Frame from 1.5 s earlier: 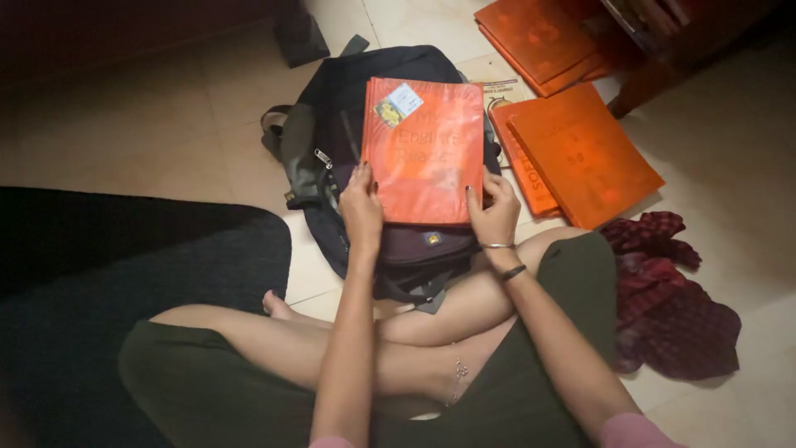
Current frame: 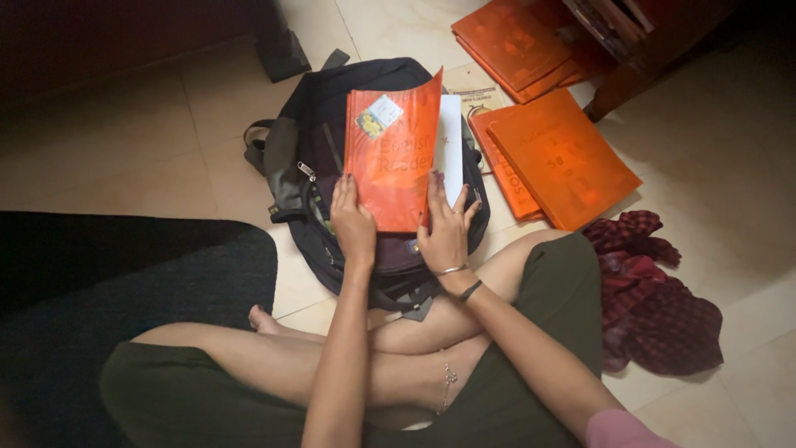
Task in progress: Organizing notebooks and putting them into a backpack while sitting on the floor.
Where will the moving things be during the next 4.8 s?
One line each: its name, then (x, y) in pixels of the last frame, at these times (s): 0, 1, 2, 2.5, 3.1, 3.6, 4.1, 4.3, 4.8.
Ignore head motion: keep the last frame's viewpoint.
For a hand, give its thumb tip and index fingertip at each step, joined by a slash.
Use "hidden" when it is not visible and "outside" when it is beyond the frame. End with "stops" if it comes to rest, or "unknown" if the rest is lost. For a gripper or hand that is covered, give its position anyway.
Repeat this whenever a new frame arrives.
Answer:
orange My English Reader book: (398, 159) (404, 160) (407, 166) (406, 165) (412, 167) (413, 159) (444, 179) (452, 165) (425, 174)
left hand: (355, 204)/(349, 176) (355, 205)/(350, 178) (366, 198)/(341, 174) (362, 199)/(345, 174) (373, 186)/(364, 162) (379, 207)/(358, 160) (351, 192)/(385, 176) (388, 196)/(376, 178) (341, 192)/(351, 196)
right hand: (423, 225)/(435, 173) (414, 229)/(396, 192) (416, 222)/(419, 186) (414, 228)/(413, 196) (417, 228)/(418, 201) (428, 210)/(431, 185) (487, 185)/(488, 168) (486, 187)/(498, 165) (509, 178)/(508, 177)

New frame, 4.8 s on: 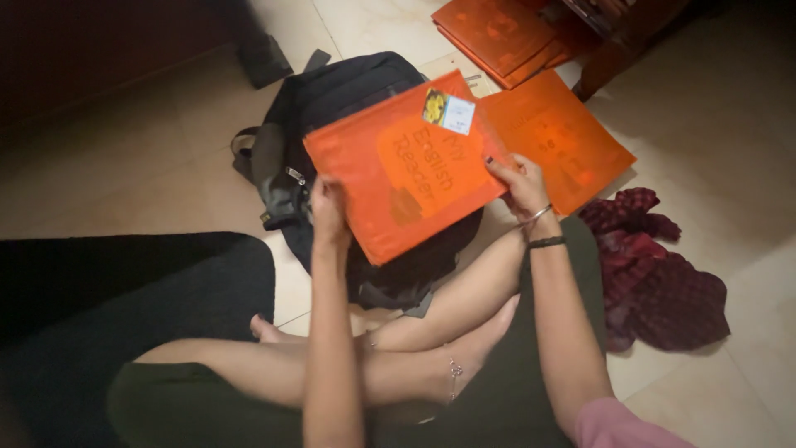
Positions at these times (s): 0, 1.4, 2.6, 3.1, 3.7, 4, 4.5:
orange My English Reader book: (408, 165) (533, 199) (392, 265) (386, 235) (387, 244) (356, 266) (356, 266)
dark purple and black backpack: (358, 180) (358, 180) (362, 194) (365, 191) (364, 195) (363, 191) (370, 201)
left hand: (326, 192)/(338, 194) (435, 265)/(426, 195) (381, 197)/(382, 184) (381, 200)/(383, 182) (394, 216)/(391, 200) (376, 215)/(381, 198) (401, 254)/(401, 244)
right hand: (492, 161)/(491, 160) (587, 209)/(577, 180) (422, 242)/(423, 212) (385, 220)/(377, 214) (390, 231)/(385, 227) (379, 255)/(375, 250) (450, 160)/(458, 155)

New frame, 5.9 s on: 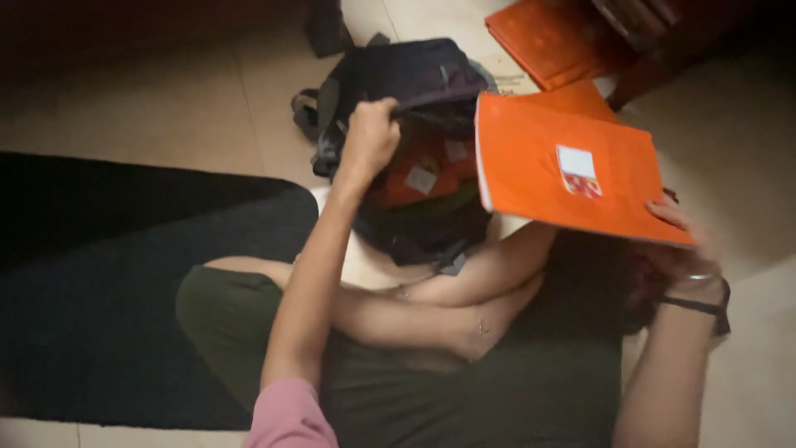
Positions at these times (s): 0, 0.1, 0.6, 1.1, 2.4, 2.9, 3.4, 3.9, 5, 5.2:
orange notebook with white and red sticker: (572, 168) (569, 202) (476, 186) (460, 172) hidden (466, 170) hidden hidden hidden hidden
thick plain orange book: (575, 101) (575, 101) (575, 101) (575, 101) (575, 101) (575, 101) (575, 101) (575, 101) (562, 97) (508, 104)
dark purple and black backpack: (400, 139) (401, 139) (408, 139) (413, 138) (414, 147) (410, 133) (415, 128) (407, 135) stops
left hand: (392, 123)/(400, 111) (392, 112)/(401, 99) (414, 123)/(421, 121) (421, 136)/(426, 130) (443, 170)/(444, 169) (422, 139)/(432, 128) (425, 164)/(445, 144) (438, 207)/(458, 155) (458, 173)/(459, 142) (406, 145)/(434, 143)
right hand: (659, 204)/(639, 188) (650, 218)/(629, 200) (485, 224)/(494, 205) (437, 189)/(448, 174) (471, 181)/(457, 173) (413, 180)/(407, 165) (408, 196)/(402, 180) (545, 157)/(542, 158) (542, 94)/(542, 96) (475, 124)/(480, 103)

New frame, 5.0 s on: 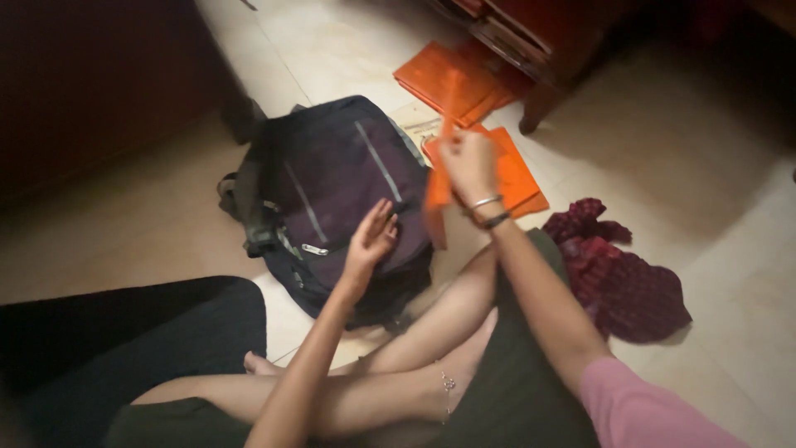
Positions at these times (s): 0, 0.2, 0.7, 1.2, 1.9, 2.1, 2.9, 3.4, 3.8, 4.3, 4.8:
orange notebook with white and red sticker: hidden hidden hidden hidden hidden hidden (334, 278) (334, 278) (334, 278) (334, 278) (358, 236)
thick plain orange book: (444, 162) (396, 179) (380, 190) (373, 194) (442, 181) (480, 175) (488, 206) (465, 224) (455, 274) (454, 262) (451, 255)
left hand: (385, 237)/(382, 203) (330, 219)/(360, 208) (333, 218)/(325, 204) (335, 221)/(304, 201) (328, 217)/(340, 202) (390, 275)/(377, 227) (315, 216)/(324, 203) (326, 217)/(314, 200) (345, 212)/(342, 201) (349, 222)/(336, 210) (343, 210)/(333, 205)
right hand: (444, 142)/(446, 142) (388, 186)/(389, 164) (414, 212)/(424, 187) (451, 191)/(463, 177) (500, 223)/(479, 224) (528, 217)/(515, 212) (546, 233)/(530, 225) (536, 242)/(524, 233) (518, 258)/(510, 264) (517, 257)/(499, 253) (515, 255)/(492, 249)

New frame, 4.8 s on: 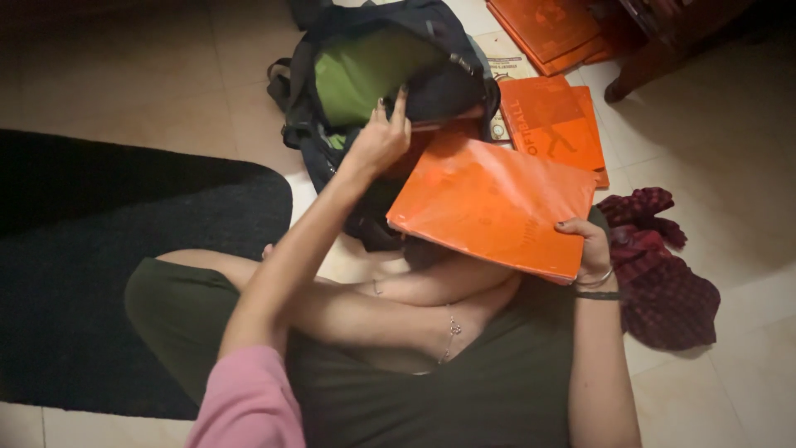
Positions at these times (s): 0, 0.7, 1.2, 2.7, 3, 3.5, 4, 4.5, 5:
thick plain orange book: (495, 204) (423, 145) (445, 156) hidden hidden hidden hidden hidden hidden
orange Softball notebook: (550, 124) (550, 124) (550, 124) (550, 124) (550, 124) (551, 130) (408, 122) (416, 123) (395, 124)
dark purple and black backpack: (388, 118) (390, 112) (398, 121) (373, 136) stops
left hand: (399, 127)/(390, 119) (394, 94)/(389, 85) (400, 149)/(401, 140) (394, 130)/(386, 97) (392, 133)/(384, 103) (392, 135)/(384, 105) (365, 145)/(356, 122) (400, 169)/(374, 130) (318, 142)/(349, 128)
right hand: (562, 223)/(538, 211) (414, 168)/(398, 166) (385, 155)/(375, 147) (408, 126)/(419, 89) (427, 126)/(435, 95) (528, 149)/(530, 147) (454, 146)/(476, 122) (472, 153)/(487, 147) (380, 195)/(369, 182)

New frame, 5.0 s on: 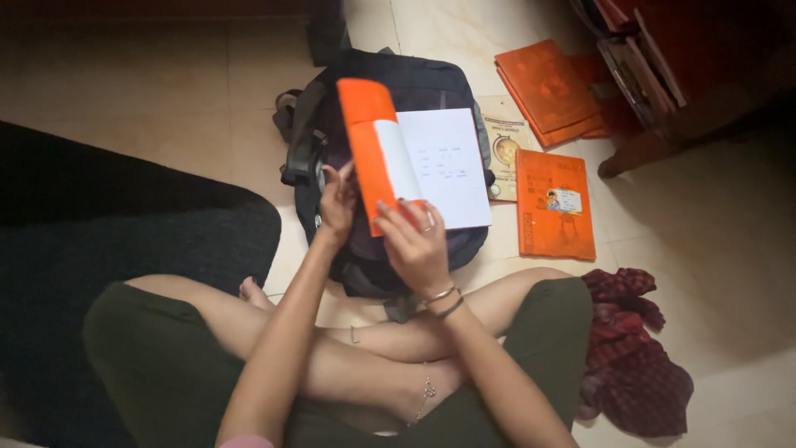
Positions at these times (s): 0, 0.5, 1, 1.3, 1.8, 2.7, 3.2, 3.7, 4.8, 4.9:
orange Softball notebook: (417, 167) (414, 163) (433, 157) (445, 166) (441, 167) (441, 167) (391, 148) (390, 150) hidden hidden
orange notebook with cartoon label: (555, 204) (555, 204) (555, 204) (558, 199) (556, 197) (447, 174) (444, 169) (441, 169) (433, 167) (433, 167)
left hand: (333, 169)/(364, 159) (346, 173)/(357, 169) (369, 194)/(398, 167) (429, 235)/(439, 192) (425, 235)/(438, 192) (413, 212)/(400, 172) (413, 213)/(395, 173) (412, 213)/(395, 173) (406, 218)/(405, 176) (406, 217)/(405, 176)
right hand: (390, 231)/(382, 218) (442, 206)/(499, 183) (527, 203)/(544, 191) (511, 228)/(560, 209) (533, 224)/(546, 212) (467, 205)/(493, 180) (474, 201)/(493, 186) (471, 201)/(490, 185) (526, 157)/(550, 135) (528, 150)/(555, 126)

